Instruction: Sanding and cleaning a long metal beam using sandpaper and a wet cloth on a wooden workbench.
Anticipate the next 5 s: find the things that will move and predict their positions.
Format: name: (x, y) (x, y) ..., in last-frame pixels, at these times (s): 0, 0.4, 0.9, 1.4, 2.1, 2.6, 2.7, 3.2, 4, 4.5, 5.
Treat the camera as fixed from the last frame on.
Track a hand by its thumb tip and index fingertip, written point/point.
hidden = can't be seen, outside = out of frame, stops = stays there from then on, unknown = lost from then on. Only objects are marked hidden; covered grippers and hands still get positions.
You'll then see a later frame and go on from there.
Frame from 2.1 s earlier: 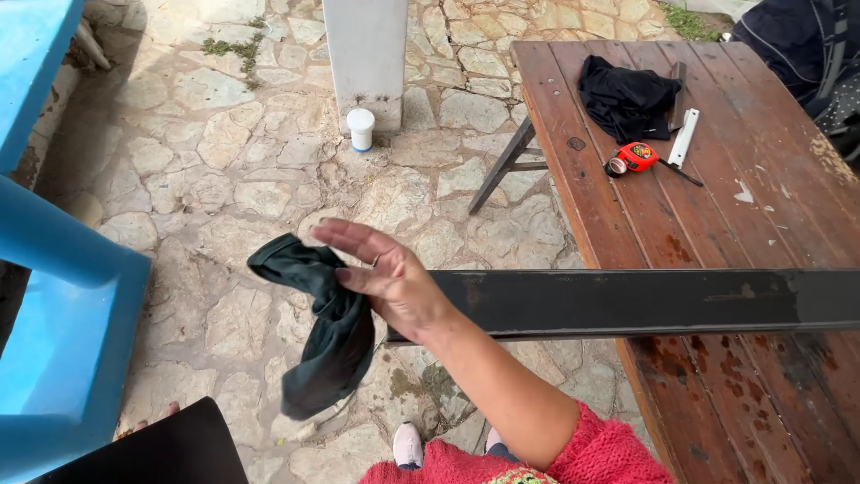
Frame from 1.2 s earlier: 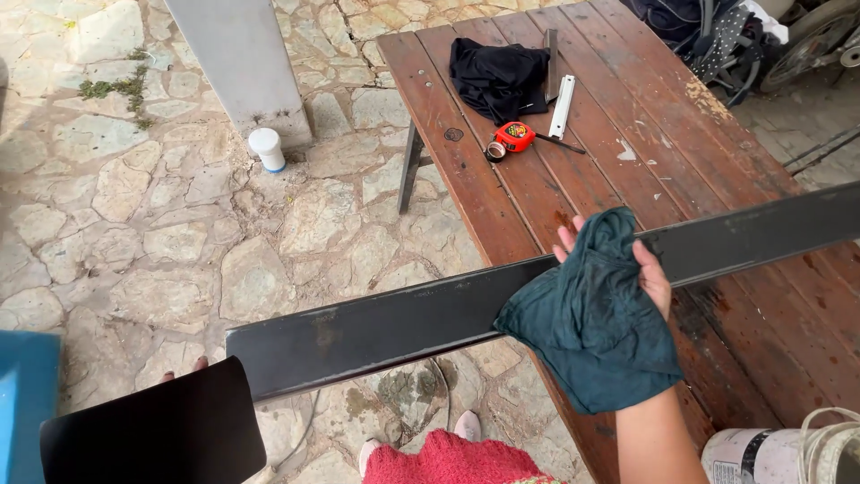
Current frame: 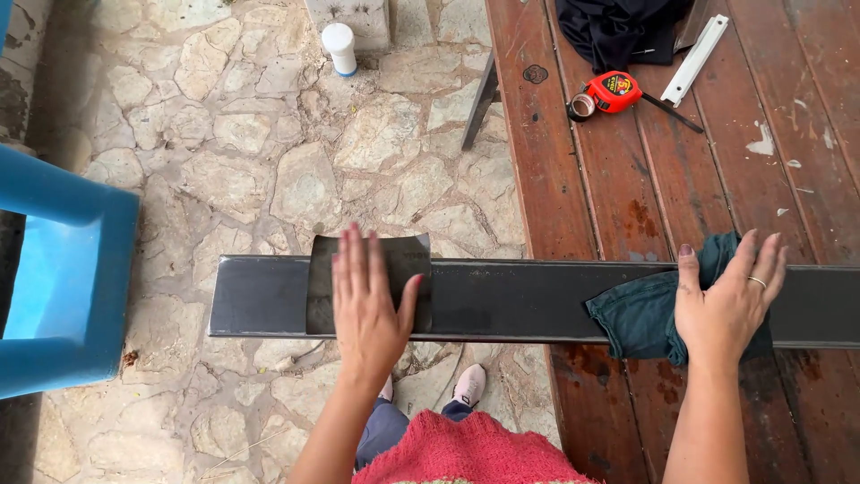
dark green cloth: (676, 307) (680, 305) (657, 311) (700, 321) stops
black sandpaper sheet: (368, 285) (374, 311) (148, 343) (329, 348) outside outside outside outside outside outside (527, 288)
left hand: (423, 283)/(373, 240) (432, 369)/(402, 284) (115, 365)/(166, 325) (194, 330)/(317, 305) (485, 478)/(518, 419) outside/(606, 481) outside outside outside outside outside/(293, 409)
right hand: (688, 252)/(756, 233) (694, 253)/(755, 235) (716, 256)/(757, 240) (403, 415)/(408, 371) outside outside outside outside outside outside (605, 280)/(607, 292)

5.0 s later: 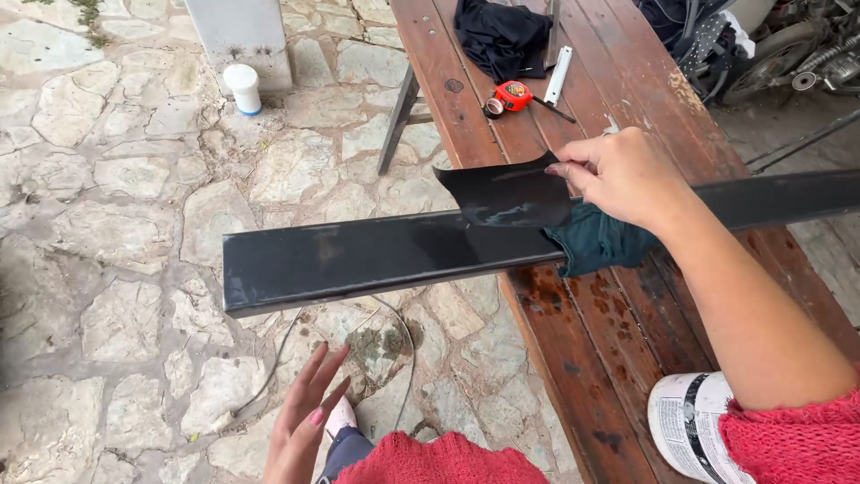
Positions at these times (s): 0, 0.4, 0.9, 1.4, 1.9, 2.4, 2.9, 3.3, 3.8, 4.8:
black sandpaper sheet: (508, 192) (440, 196) (431, 226) (489, 250) (437, 273) (341, 259) (450, 269) (446, 246) (402, 265) (262, 257)
left hand: (321, 407)/(326, 344) (295, 344)/(295, 284) (476, 246)/(440, 205) (535, 261)/(501, 215) (496, 287)/(437, 231) (441, 264)/(363, 209) (505, 304)/(462, 228) (509, 268)/(439, 210) (462, 278)/(392, 219) (360, 254)/(270, 217)
right hand: (561, 167)/(562, 179) (502, 197)/(492, 188) (517, 243)/(520, 213) (582, 184)/(615, 167) stops

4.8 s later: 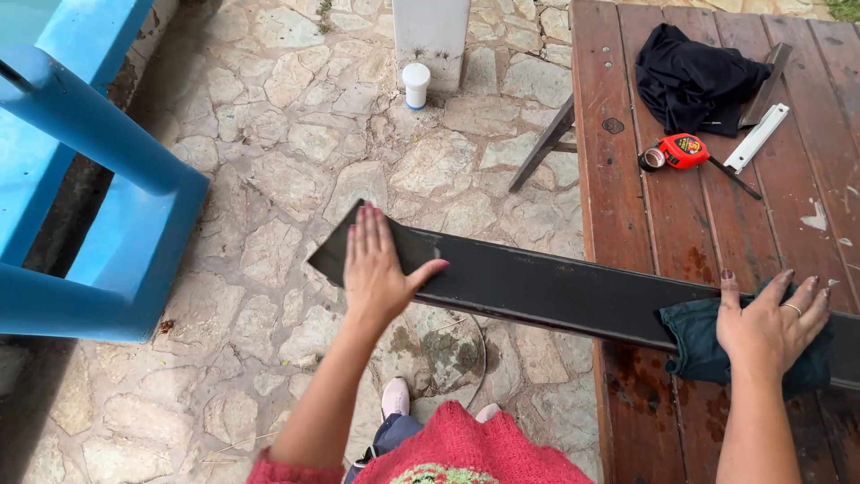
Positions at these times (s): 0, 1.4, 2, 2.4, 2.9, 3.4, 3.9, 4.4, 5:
black sandpaper sheet: (371, 251) (398, 270) (472, 267) (458, 316) (379, 286) (432, 298) (393, 287) (433, 299) (449, 295)
left hand: (454, 276)/(389, 219) (467, 300)/(413, 227) (532, 313)/(477, 231) (510, 353)/(464, 263) (461, 321)/(405, 246) (497, 343)/(448, 255) (466, 335)/(424, 249) (484, 347)/(456, 257) (512, 346)/(474, 256)

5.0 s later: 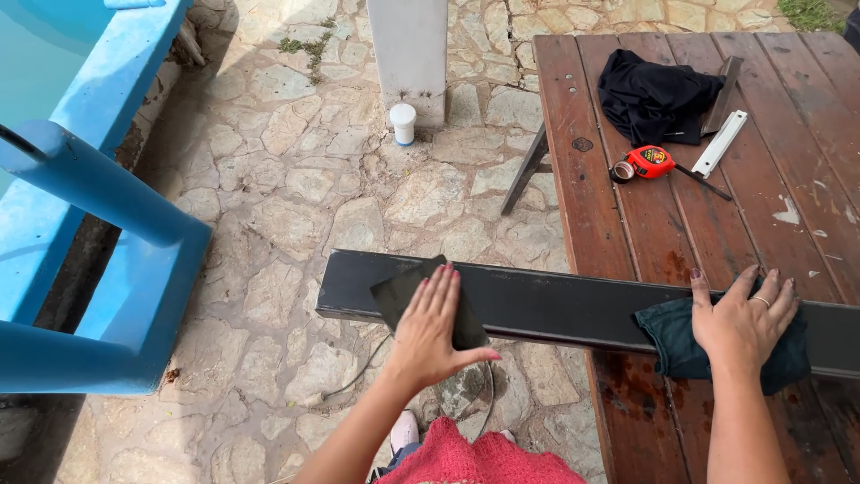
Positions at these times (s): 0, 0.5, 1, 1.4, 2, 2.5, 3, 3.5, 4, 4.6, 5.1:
black sandpaper sheet: (429, 311) (471, 313) (457, 316) (481, 313) (512, 289) (536, 299) (568, 339) (607, 320) (565, 313) (470, 301) (536, 288)
left hand: (492, 355)/(451, 272) (534, 356)/(482, 272) (520, 365)/(484, 278) (541, 372)/(515, 281) (575, 356)/(553, 265) (591, 373)/(571, 276) (617, 406)/(604, 309) (663, 393)/(631, 291) (627, 381)/(585, 283) (558, 360)/(510, 272) (613, 359)/(569, 264)

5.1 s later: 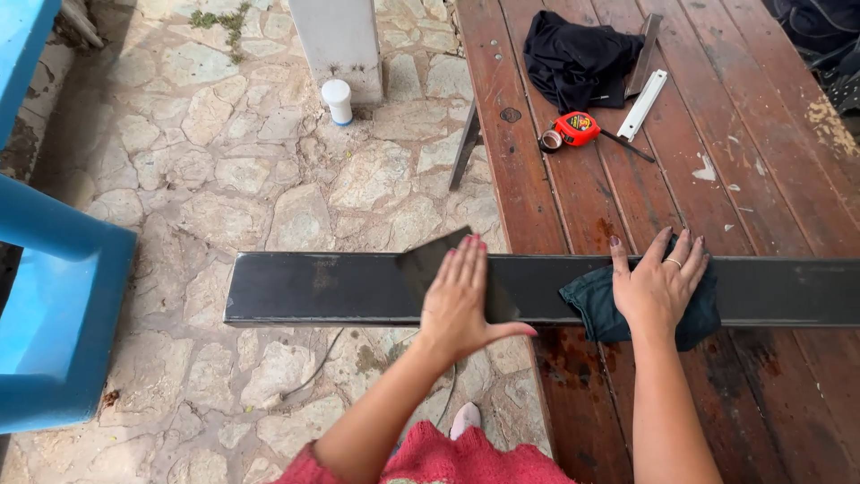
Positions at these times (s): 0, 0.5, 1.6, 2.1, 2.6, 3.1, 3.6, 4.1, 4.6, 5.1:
black sandpaper sheet: (457, 280) (504, 336) (346, 311) (393, 326) (439, 321) (437, 312) (459, 329) (484, 306) (460, 295) (474, 288)
left hand: (537, 344)/(488, 251) (555, 409)/(543, 299) (429, 340)/(373, 269) (484, 369)/(432, 281) (515, 375)/(463, 279) (508, 373)/(477, 276) (519, 398)/(506, 294) (541, 379)/(521, 278) (526, 372)/(505, 271) (540, 370)/(513, 269)

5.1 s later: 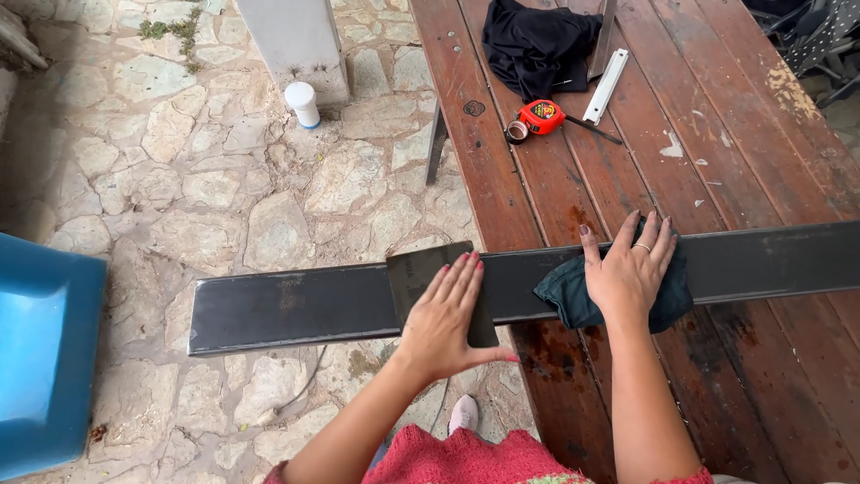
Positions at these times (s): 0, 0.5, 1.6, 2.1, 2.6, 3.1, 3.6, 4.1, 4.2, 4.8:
dark green cloth: (613, 286) (614, 293) (616, 299) (616, 300) (617, 295) (615, 298) (618, 299) (620, 304) (618, 294) (621, 292)
black sandpaper sheet: (441, 298) (445, 344) (380, 335) (290, 312) (291, 310) (336, 327) (319, 347) (249, 338) (205, 313) (295, 324)
left hand: (513, 377)/(479, 274) (510, 415)/(488, 308) (469, 403)/(426, 302) (372, 338)/(303, 273) (374, 333)/(291, 278) (400, 347)/(323, 288) (388, 365)/(302, 310) (326, 334)/(239, 298) (285, 301)/(199, 280) (361, 327)/(273, 287)

